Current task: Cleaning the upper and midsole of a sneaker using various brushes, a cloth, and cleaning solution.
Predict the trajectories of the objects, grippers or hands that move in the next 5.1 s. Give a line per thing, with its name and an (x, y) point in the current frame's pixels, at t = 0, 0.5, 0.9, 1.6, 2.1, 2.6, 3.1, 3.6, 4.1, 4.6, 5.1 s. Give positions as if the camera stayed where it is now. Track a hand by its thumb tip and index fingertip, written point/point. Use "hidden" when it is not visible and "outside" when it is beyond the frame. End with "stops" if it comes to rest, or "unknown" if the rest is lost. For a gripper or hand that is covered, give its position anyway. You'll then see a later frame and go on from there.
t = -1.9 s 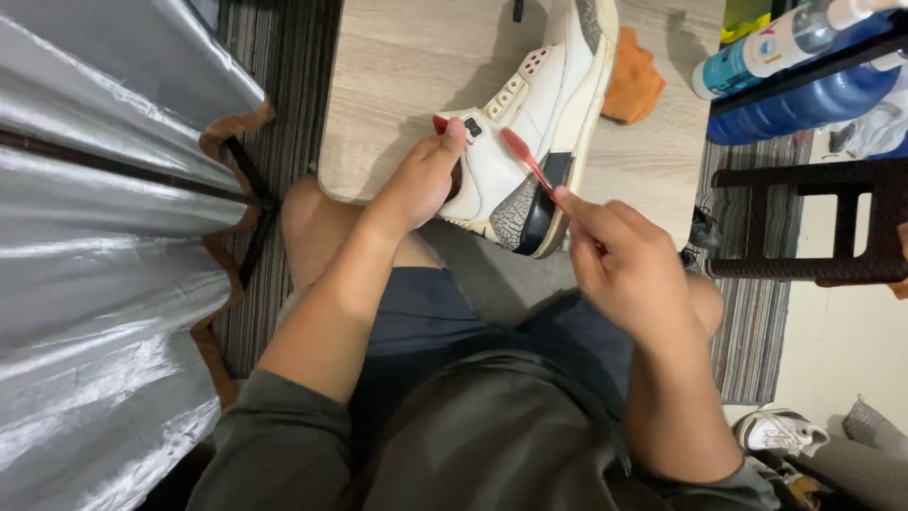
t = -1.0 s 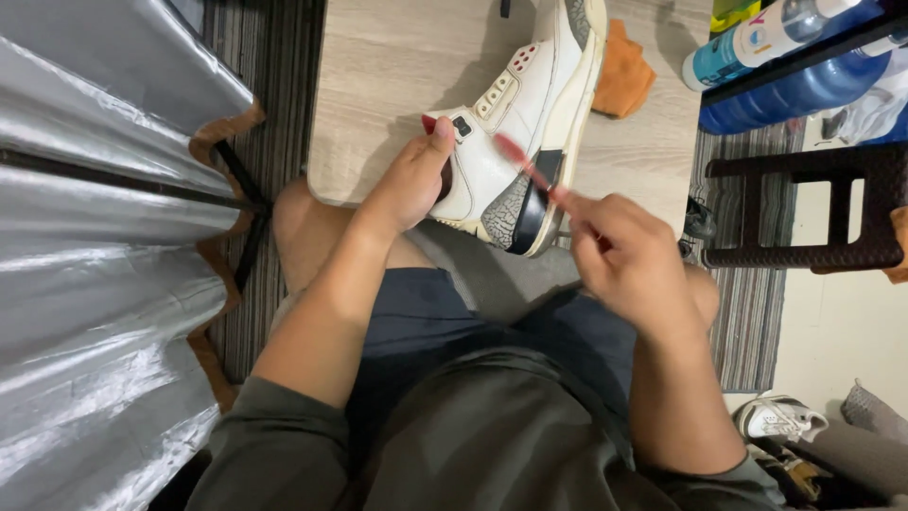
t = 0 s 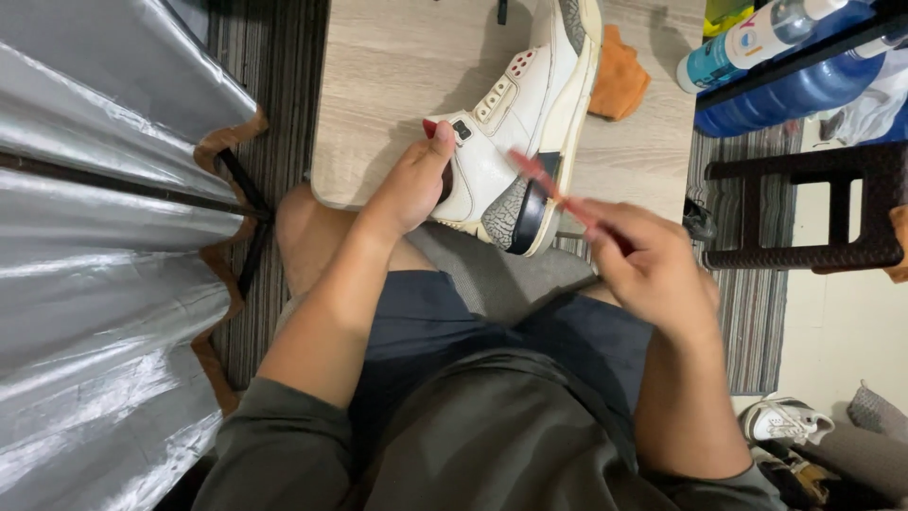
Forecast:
red toothbrush: (562, 199) (568, 191) (569, 187) (658, 149) (651, 149) (651, 156) (651, 165) stops
orange cloth: (619, 77) (619, 77) (619, 77) (619, 77) (619, 77) (610, 60) (502, 147) (486, 172) (478, 205) (535, 250) (524, 192)
left hand: (449, 116)/(489, 153) (455, 115)/(496, 151) (452, 113)/(496, 149) (447, 107)/(489, 142) (440, 104)/(471, 153) (440, 123)/(483, 146) (451, 124)/(492, 151) (453, 127)/(495, 154) (449, 113)/(481, 169) (453, 122)/(492, 149) (458, 122)/(498, 154)
right hand: (588, 227)/(570, 202) (593, 223)/(577, 195) (592, 219)/(577, 192) (660, 189)/(668, 155) (646, 189)/(658, 163) (598, 103)/(584, 82) (512, 195)/(516, 149) (492, 211)/(476, 148) (488, 231)/(459, 192) (570, 243)/(538, 227) (567, 197)/(544, 156)

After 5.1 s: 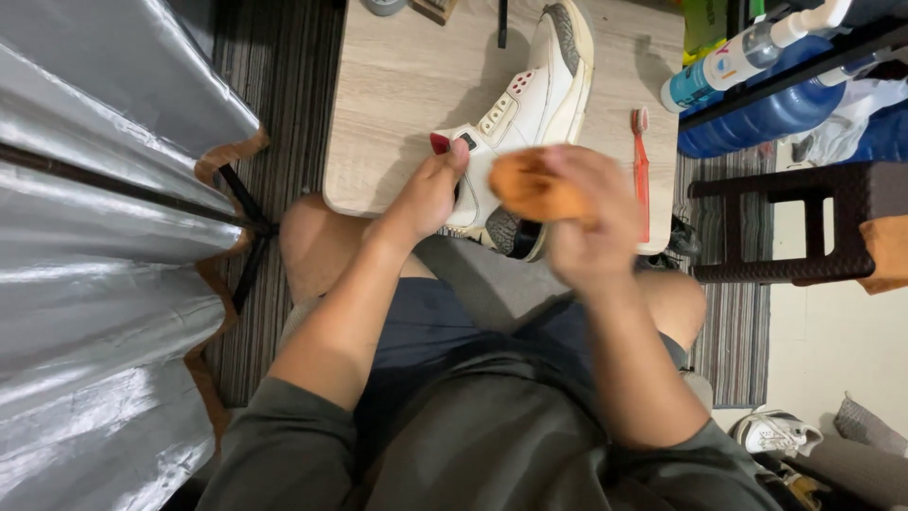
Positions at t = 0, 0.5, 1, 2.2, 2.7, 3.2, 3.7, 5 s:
orange cloth: (536, 186) (494, 214) (496, 153) (534, 206) (492, 150) (500, 154) (504, 151) (493, 178)
left hand: (467, 131)/(502, 163) (465, 133)/(496, 168) (460, 130)/(489, 169) (475, 176)/(487, 181) (460, 183)/(480, 172) (492, 173)/(493, 175) (485, 189)/(500, 167) (462, 167)/(473, 170)
right hand: (569, 199)/(549, 160) (517, 225)/(486, 208) (493, 175)/(478, 122) (523, 262)/(532, 214) (479, 186)/(474, 147) (496, 196)/(477, 146) (494, 198)/(481, 149) (486, 217)/(474, 184)

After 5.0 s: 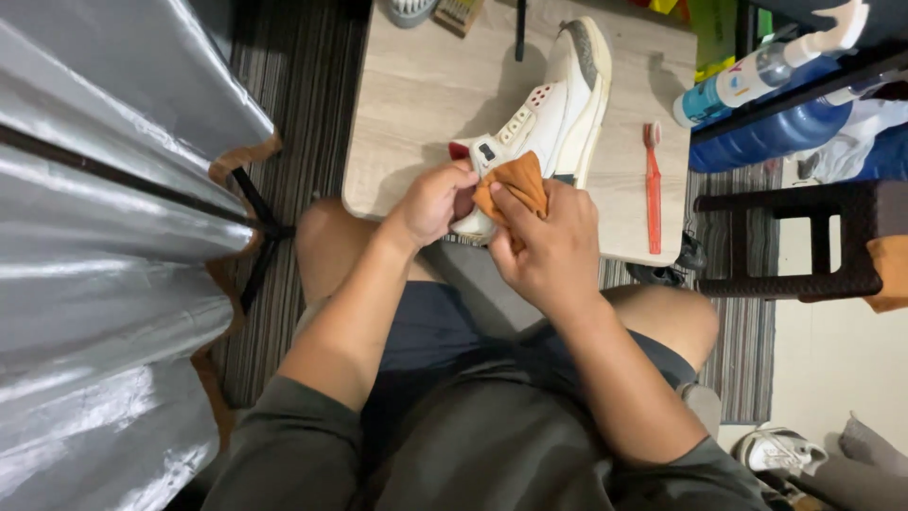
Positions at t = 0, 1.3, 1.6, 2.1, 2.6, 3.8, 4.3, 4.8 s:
orange cloth: (514, 186) (515, 167) (524, 209) (519, 196) (536, 206) (530, 195) (519, 230) (537, 163)
left hand: (478, 175)/(489, 178) (472, 176)/(466, 185) (478, 175)/(482, 183) (464, 172)/(475, 183) (472, 166)/(479, 184) (476, 166)/(477, 181) (480, 167)/(482, 180) (479, 168)/(491, 176)
right hand: (502, 224)/(493, 191) (501, 193)/(500, 171) (508, 239)/(508, 217) (501, 223)/(506, 197) (521, 234)/(522, 206) (512, 222)/(512, 198) (501, 254)/(501, 232) (518, 189)/(516, 166)

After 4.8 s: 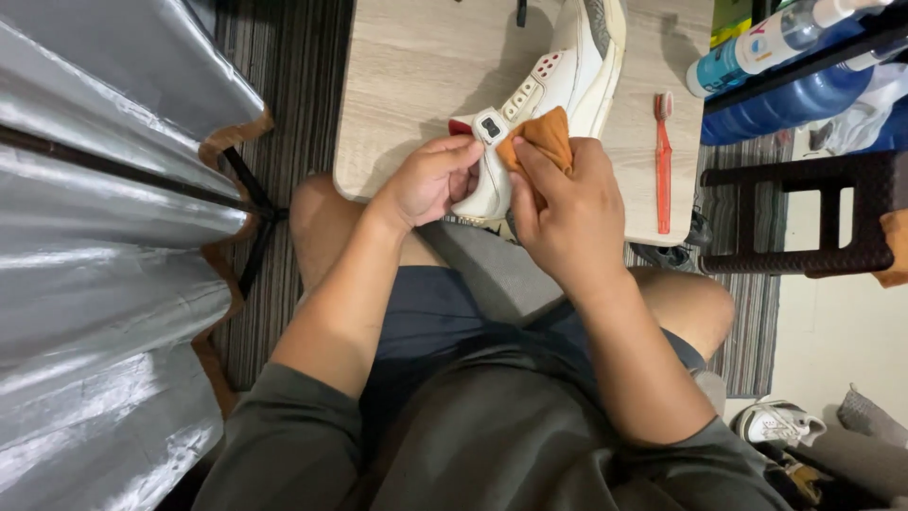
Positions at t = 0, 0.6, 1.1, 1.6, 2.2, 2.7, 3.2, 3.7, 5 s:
orange cloth: (541, 142) (539, 144) (544, 179) (533, 188) (521, 183) (525, 218) (536, 205) (519, 220) (558, 171)
right hand: (520, 171)/(518, 145) (522, 173)/(519, 152) (530, 208)/(527, 186) (516, 216)/(513, 191) (505, 211)/(503, 188) (507, 243)/(507, 222) (521, 233)/(517, 209) (502, 249)/(506, 229) (542, 197)/(545, 185)

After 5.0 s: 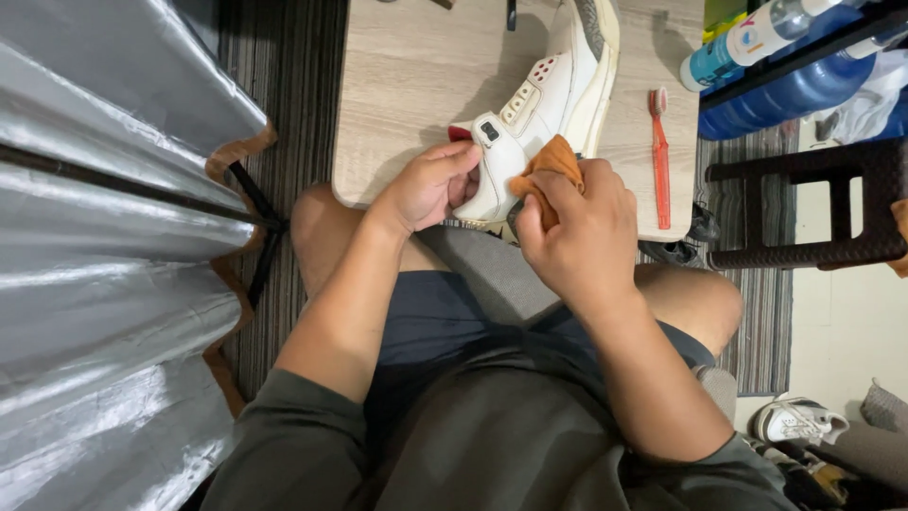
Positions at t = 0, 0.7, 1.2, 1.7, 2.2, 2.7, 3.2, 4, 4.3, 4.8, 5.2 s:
white sneaker: (546, 121) (553, 119) (553, 121) (548, 125) (552, 123) (553, 123) (551, 125) (543, 140) (544, 139) (548, 134) (550, 136)
orange cloth: (550, 170) (535, 133) (537, 149) (543, 182) (534, 165) (515, 173) (525, 215) (661, 61) (625, 32) (632, 42) (632, 42)
left hand: (479, 148)/(495, 158) (480, 156)/(495, 164) (481, 156)/(493, 163) (479, 157)/(491, 166) (479, 155)/(488, 167) (483, 153)/(495, 165) (481, 153)/(490, 166) (485, 178)/(506, 163) (484, 183)/(505, 167) (486, 179)/(501, 174) (490, 173)/(507, 164)
right hand: (536, 196)/(538, 185) (521, 159)/(517, 142) (527, 176)/(521, 160) (529, 211)/(528, 192) (517, 196)/(515, 168) (502, 202)/(502, 181) (515, 245)/(513, 229) (681, 61)/(690, 9) (649, 49)/outside (775, 113)/(824, 89) (665, 174)/(681, 155)

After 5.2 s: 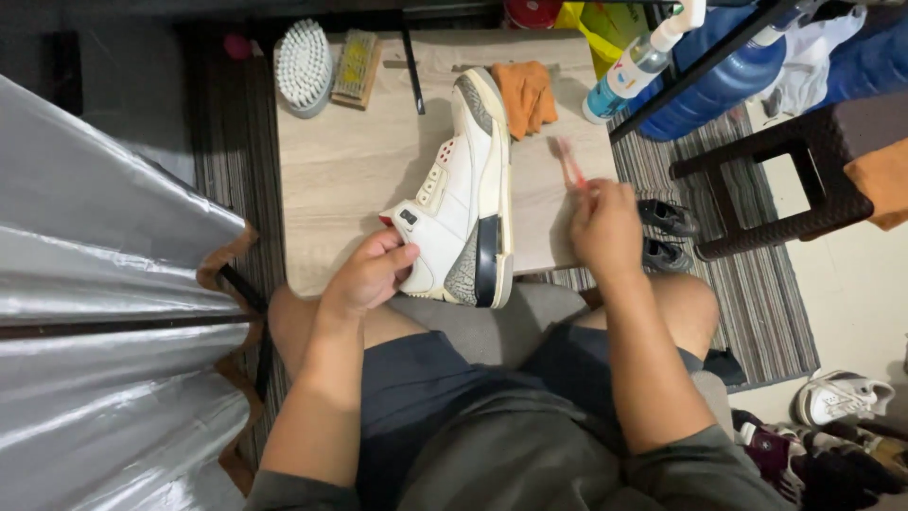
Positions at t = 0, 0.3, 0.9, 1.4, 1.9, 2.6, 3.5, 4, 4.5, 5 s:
red toothbrush: (580, 187) (613, 183) (615, 191) (616, 197) (623, 196) (625, 193) (623, 199) (517, 280) (580, 296) (622, 321)
oval white-bristled scrub brush: (304, 65) (304, 65) (304, 65) (304, 65) (304, 65) hidden (302, 211) (313, 285) (373, 310) (531, 284)
left hand: (419, 245)/(434, 232) (418, 243)/(433, 231) (395, 237)/(412, 237) (376, 229)/(375, 199) (574, 160)/(575, 159) (378, 8)/outside (305, 249)/(276, 207) (333, 318)/(285, 280) (376, 369)/(349, 266) (532, 329)/(503, 262)
right hand: (587, 204)/(596, 185) (612, 206)/(613, 185) (619, 205)/(612, 190) (620, 209)/(613, 192) (625, 211)/(617, 196) (624, 208)/(619, 194) (629, 215)/(621, 197) (538, 284)/(522, 258) (594, 305)/(582, 278) (629, 315)/(618, 304)

